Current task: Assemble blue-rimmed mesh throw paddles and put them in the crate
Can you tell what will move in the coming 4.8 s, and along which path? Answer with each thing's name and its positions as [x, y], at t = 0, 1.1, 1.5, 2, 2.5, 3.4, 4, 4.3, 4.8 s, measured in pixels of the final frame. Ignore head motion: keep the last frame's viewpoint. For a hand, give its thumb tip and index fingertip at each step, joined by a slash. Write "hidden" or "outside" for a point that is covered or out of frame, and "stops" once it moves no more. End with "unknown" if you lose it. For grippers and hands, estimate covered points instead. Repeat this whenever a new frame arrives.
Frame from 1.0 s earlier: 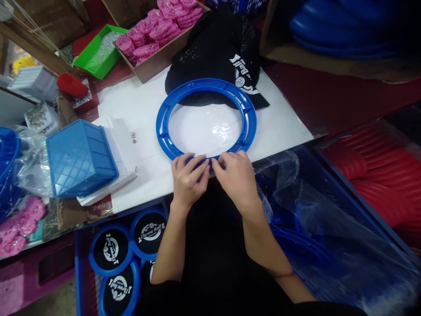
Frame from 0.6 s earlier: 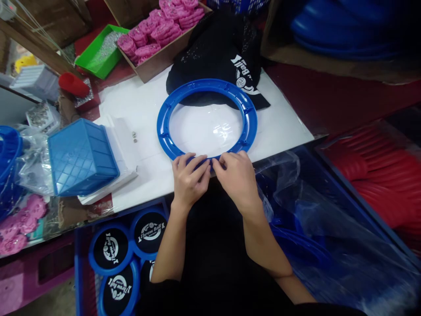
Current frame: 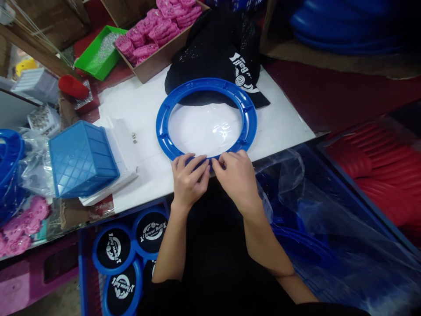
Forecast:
left hand: [207, 167]/[212, 164] [207, 167]/[212, 162] [207, 169]/[212, 163] [206, 171]/[214, 163] [207, 169]/[213, 163] [206, 160]/[207, 156] [206, 160]/[213, 159] [208, 162]/[213, 159] [211, 158]/[212, 160]
right hand: [214, 159]/[217, 170] [214, 159]/[217, 170] [215, 159]/[218, 170] [215, 159]/[217, 170] [214, 160]/[218, 170] [214, 160]/[220, 172] [226, 154]/[228, 160] [225, 154]/[228, 160] [226, 157]/[230, 165]

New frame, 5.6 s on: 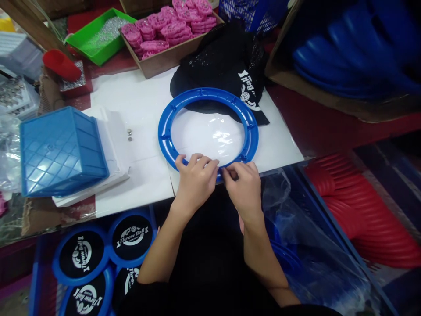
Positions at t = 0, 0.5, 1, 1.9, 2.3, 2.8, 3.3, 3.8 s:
left hand: [215, 168]/[219, 167] [217, 168]/[225, 167] [217, 168]/[224, 168] [227, 166]/[228, 167] [222, 171]/[226, 172] [219, 177]/[224, 175] [224, 175]/[227, 178] [223, 175]/[229, 175]
right hand: [225, 168]/[227, 178] [230, 168]/[231, 174] [236, 160]/[240, 165] [233, 165]/[240, 174] [237, 169]/[238, 173] [235, 170]/[233, 172] [234, 171]/[242, 168] [242, 164]/[246, 169]

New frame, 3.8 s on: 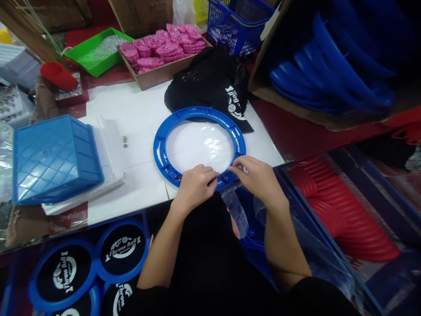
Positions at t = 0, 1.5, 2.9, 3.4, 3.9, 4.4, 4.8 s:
left hand: [214, 178]/[219, 179] [211, 178]/[218, 176] [206, 180]/[211, 180] [207, 180]/[211, 179] [215, 176]/[215, 180] [212, 177]/[211, 181] [209, 180]/[208, 183]
right hand: [230, 167]/[234, 172] [225, 172]/[226, 176] [218, 176]/[218, 167] [225, 168]/[223, 171] [224, 173]/[225, 167] [226, 167]/[226, 166] [223, 171]/[223, 166]

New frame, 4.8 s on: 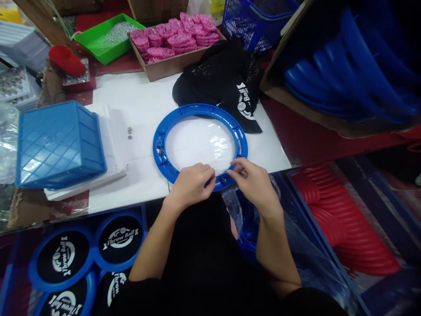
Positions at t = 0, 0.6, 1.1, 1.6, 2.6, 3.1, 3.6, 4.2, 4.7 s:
right hand: [228, 170]/[228, 165] [226, 172]/[224, 174] [225, 174]/[223, 174] [225, 174]/[222, 173] [229, 171]/[227, 164] [235, 166]/[227, 164] [228, 177]/[221, 180] [226, 168]/[229, 171] [226, 172]/[223, 169]

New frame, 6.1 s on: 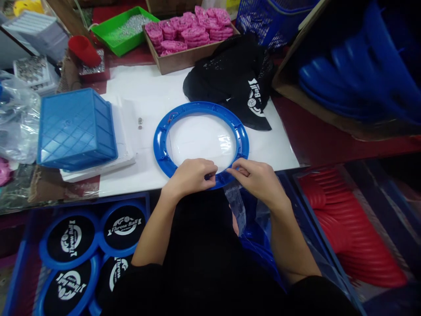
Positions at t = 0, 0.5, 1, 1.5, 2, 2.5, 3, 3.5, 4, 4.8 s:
left hand: [210, 176]/[209, 181] [212, 176]/[209, 180] [212, 176]/[209, 180] [214, 176]/[211, 181] [213, 178]/[211, 180] [214, 177]/[211, 180] [217, 177]/[214, 180] [225, 172]/[223, 175] [226, 176]/[221, 178] [228, 173]/[226, 178]
right hand: [228, 169]/[234, 173] [230, 171]/[232, 177] [230, 169]/[233, 175] [232, 171]/[235, 177] [233, 168]/[235, 171] [232, 170]/[238, 179] [230, 170]/[242, 179] [240, 165]/[248, 170] [236, 168]/[244, 174] [240, 159]/[247, 162]

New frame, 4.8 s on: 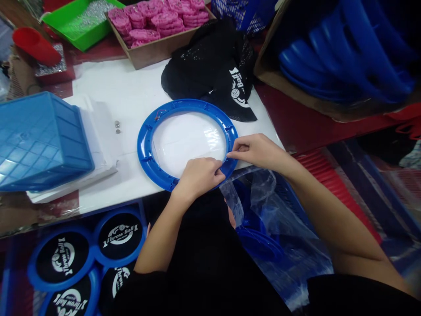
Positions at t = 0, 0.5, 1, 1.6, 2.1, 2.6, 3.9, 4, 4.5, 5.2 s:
blue plastic paddle ring: [188, 147] [187, 146] [188, 148] [187, 148] [188, 150] [188, 154] [185, 158] [184, 156] [184, 153] [182, 152]
left hand: [217, 171]/[215, 176] [214, 173]/[211, 178] [219, 169]/[215, 171] [217, 171]/[214, 174] [224, 163]/[219, 164] [224, 172]/[219, 175] [219, 172]/[217, 174] [216, 174]/[215, 176] [212, 178]/[209, 183] [213, 178]/[208, 184]
right hand: [227, 156]/[235, 158] [227, 161]/[239, 166] [225, 166]/[238, 171] [229, 156]/[234, 160] [233, 165]/[234, 169] [230, 155]/[235, 156] [228, 155]/[231, 159] [228, 159]/[231, 161] [222, 165]/[230, 167] [226, 162]/[226, 161]

